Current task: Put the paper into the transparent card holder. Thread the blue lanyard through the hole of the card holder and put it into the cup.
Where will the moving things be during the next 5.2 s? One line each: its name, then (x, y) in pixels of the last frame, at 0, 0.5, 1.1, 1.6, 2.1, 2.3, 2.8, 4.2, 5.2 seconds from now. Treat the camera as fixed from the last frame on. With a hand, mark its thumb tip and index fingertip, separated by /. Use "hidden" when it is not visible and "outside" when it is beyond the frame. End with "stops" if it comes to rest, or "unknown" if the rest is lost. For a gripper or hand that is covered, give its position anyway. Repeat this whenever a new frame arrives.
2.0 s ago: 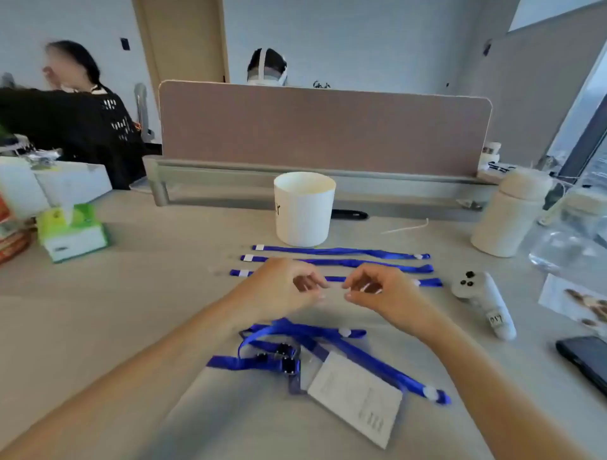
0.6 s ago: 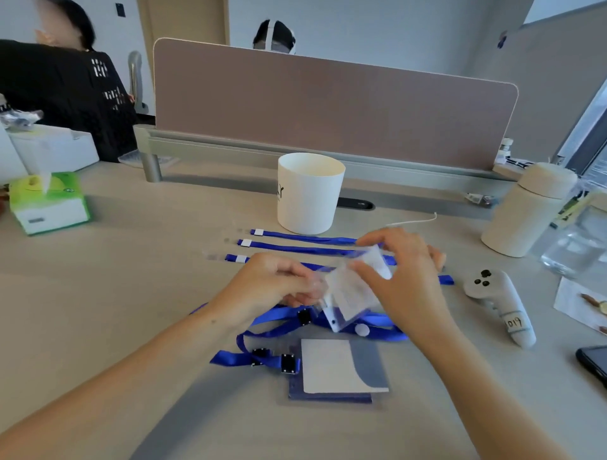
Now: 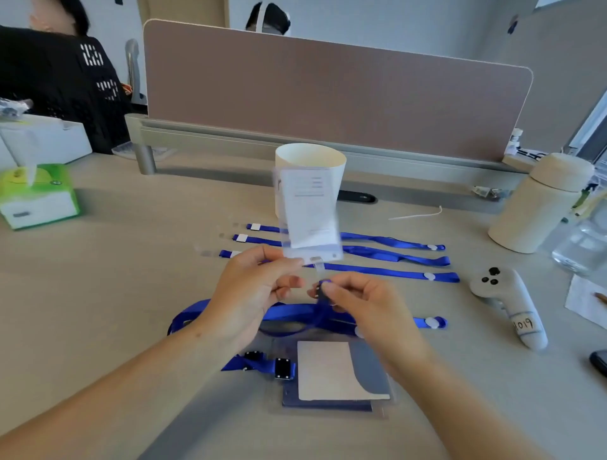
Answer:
clear card holder with printed white card: (309, 213) (303, 236) (301, 282) (306, 284) (305, 279) (305, 279) (298, 285) (298, 291) (239, 299)
blue lanyard with black clip: (308, 321) (341, 359) (343, 367) (352, 373) (350, 374) (349, 374) (346, 368) (359, 367) (364, 309)
left hand: (302, 261)/(291, 263) (333, 261)/(314, 232) (323, 267)/(311, 241) (332, 286)/(328, 272) (325, 285)/(326, 269) (324, 284)/(324, 268) (314, 273)/(312, 272) (322, 276)/(327, 245) (336, 355)/(327, 341)
right hand: (324, 283)/(313, 289) (339, 277)/(346, 252) (334, 281)/(328, 286) (336, 280)/(325, 285) (337, 279)/(324, 283) (337, 280)/(324, 283) (330, 283)/(319, 288) (339, 284)/(335, 292) (423, 246)/(429, 248)

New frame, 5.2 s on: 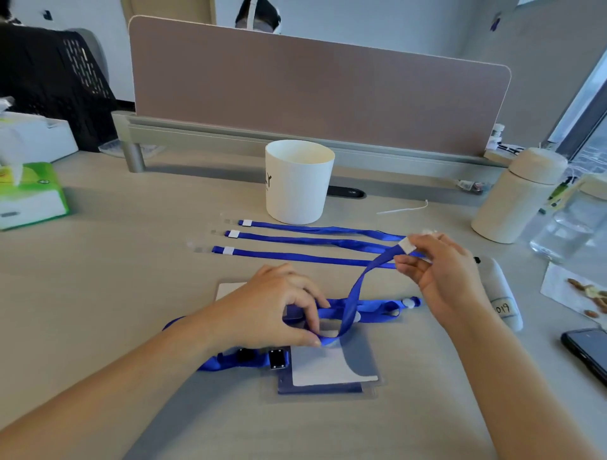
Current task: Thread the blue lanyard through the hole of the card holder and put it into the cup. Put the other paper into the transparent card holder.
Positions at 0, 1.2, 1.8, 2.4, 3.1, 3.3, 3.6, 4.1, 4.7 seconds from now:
clear card holder with printed white card: (233, 292) (251, 301) (251, 301) (251, 301) (257, 303) (258, 305) (205, 265) (184, 262) (266, 264)
blue lanyard with black clip: (353, 299) (349, 242) (316, 111) hidden hidden hidden hidden hidden hidden
blue lanyard with white clasp: (327, 260) (327, 260) (327, 260) (327, 260) (327, 260) (327, 260) (327, 260) (323, 264) (396, 272)
left hand: (326, 341)/(318, 329) (337, 185)/(345, 176) (285, 120)/(286, 115) (285, 124)/(285, 120) (274, 332)/(278, 266) (274, 330)/(277, 274) (215, 293)/(213, 239) (197, 288)/(188, 237) (271, 290)/(274, 232)
right hand: (408, 238)/(413, 239) (348, 240)/(333, 279) (320, 129)/(326, 126) (303, 130)/(308, 130) (305, 261)/(300, 241) (299, 252)/(291, 237) (264, 244)/(256, 233) (221, 254)/(229, 250) (318, 264)/(309, 264)

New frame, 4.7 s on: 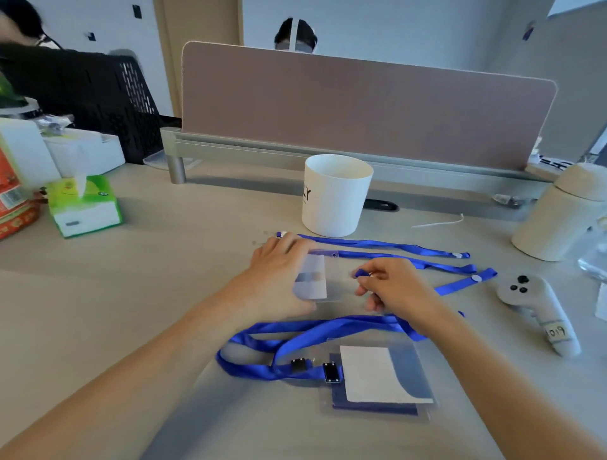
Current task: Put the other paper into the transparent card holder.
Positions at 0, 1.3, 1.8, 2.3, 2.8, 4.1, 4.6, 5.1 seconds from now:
clear card holder with printed white card: (310, 277) (327, 282) (333, 283) (325, 286) (328, 277) (326, 286) (328, 289) (322, 290)
left hand: (316, 303)/(318, 246) (336, 307)/(343, 235) (350, 287)/(344, 246) (348, 279)/(345, 250) (351, 276)/(342, 259) (340, 271)/(338, 276) (353, 276)/(339, 279) (346, 284)/(336, 284)
right hand: (361, 278)/(351, 278) (372, 274)/(365, 278) (364, 275)/(359, 284) (361, 276)/(352, 277) (357, 270)/(349, 269) (353, 286)/(346, 278) (352, 284)/(347, 279) (350, 287)/(342, 281)

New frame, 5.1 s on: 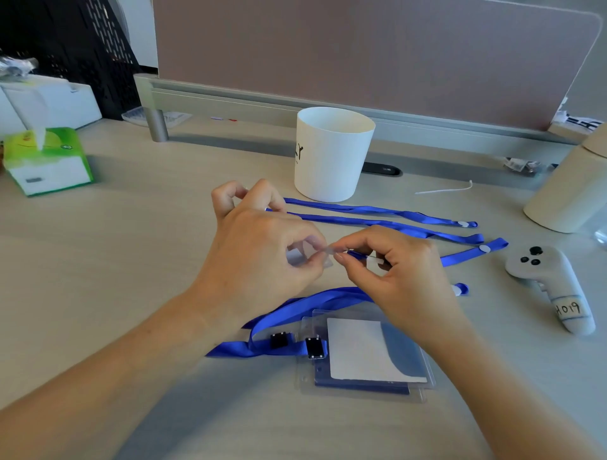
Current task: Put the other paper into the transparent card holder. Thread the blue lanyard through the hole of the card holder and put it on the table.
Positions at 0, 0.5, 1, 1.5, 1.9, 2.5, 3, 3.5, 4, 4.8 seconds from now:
clear card holder with printed white card: (302, 255) (301, 258) (294, 257) (280, 251) (138, 261) outside outside outside outside hidden
blue lanyard with white clasp: (451, 260) (453, 264) (449, 267) (417, 306) (295, 249) (131, 172) (128, 196) (119, 198) stops
clear card holder with white paper: (371, 351) (371, 351) (371, 351) (371, 351) (371, 351) (371, 351) (371, 351) (371, 351) (371, 351) (366, 338)
left hand: (335, 250)/(324, 249) (332, 253)/(320, 255) (329, 250)/(327, 204) (308, 289)/(313, 189) (175, 301)/(175, 233) outside outside (55, 204)/(40, 161) (289, 225)/(287, 201) (322, 347)/(311, 311)
right hand: (340, 254)/(331, 247) (340, 256)/(333, 258) (338, 251)/(331, 260) (340, 252)/(333, 250) (309, 240)/(310, 252) (175, 150)/(195, 162) (171, 181)/(174, 160) (163, 134)/(186, 161) (301, 205)/(292, 208) (339, 378)/(329, 297)

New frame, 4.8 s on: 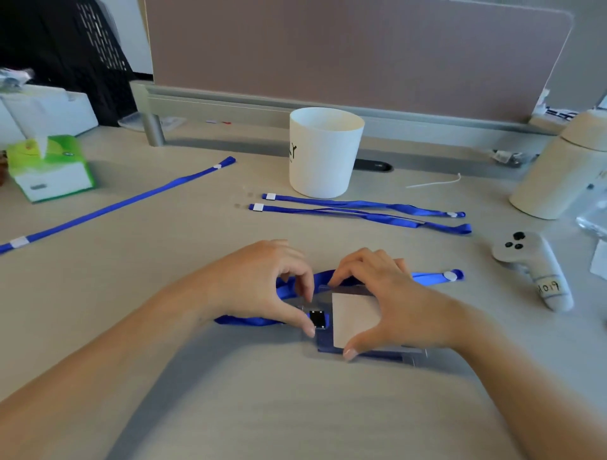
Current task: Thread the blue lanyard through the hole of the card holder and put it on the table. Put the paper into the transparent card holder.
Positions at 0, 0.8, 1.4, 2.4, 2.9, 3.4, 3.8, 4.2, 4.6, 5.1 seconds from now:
clear card holder with white paper: (362, 322) (353, 259) (313, 235) (300, 246) (313, 233) (315, 227) (316, 233) (324, 221) (326, 213) (302, 220)
blue lanyard with black clip: (313, 283) (314, 280) (292, 290) (333, 300) (334, 301) stops
left hand: (321, 330)/(310, 298) (318, 250)/(331, 210) (310, 235)/(305, 202) (304, 236)/(305, 205) (327, 245)/(332, 231) (328, 243)/(335, 230) (322, 241)/(327, 232) (320, 238)/(325, 234) (317, 229)/(325, 226) (313, 232)/(307, 200)
right hand: (338, 358)/(327, 285) (374, 237)/(372, 238) (359, 242)/(376, 231) (344, 254)/(341, 258) (342, 243)/(337, 247) (345, 243)/(340, 241) (340, 251)/(338, 253) (341, 251)/(338, 255) (348, 245)/(350, 256) (350, 245)/(348, 254)

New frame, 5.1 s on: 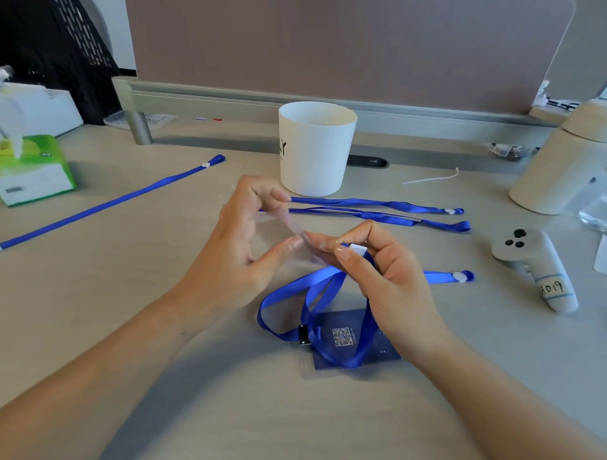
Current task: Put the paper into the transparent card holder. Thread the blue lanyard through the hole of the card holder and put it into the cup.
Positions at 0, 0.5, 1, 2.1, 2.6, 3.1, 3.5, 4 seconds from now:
clear card holder with white paper: (285, 222) (278, 240) (252, 266) (234, 273) stops
blue lanyard with black clip: (327, 305) (330, 305) (335, 301) (342, 218) (361, 202) (350, 167) (334, 116) (326, 93)
left hand: (298, 234)/(290, 200) (295, 236)/(311, 179) (287, 246)/(288, 200) (354, 161)/(358, 145) (389, 116)/(392, 111) (314, 172)/(328, 177) (341, 154)/(335, 160) (314, 103)/(300, 110)
right hand: (339, 248)/(336, 257) (336, 251)/(333, 256) (342, 259)/(345, 255) (378, 256)/(377, 245) (334, 252)/(340, 258) (359, 172)/(358, 176) (334, 97)/(332, 105) (337, 97)/(342, 100)

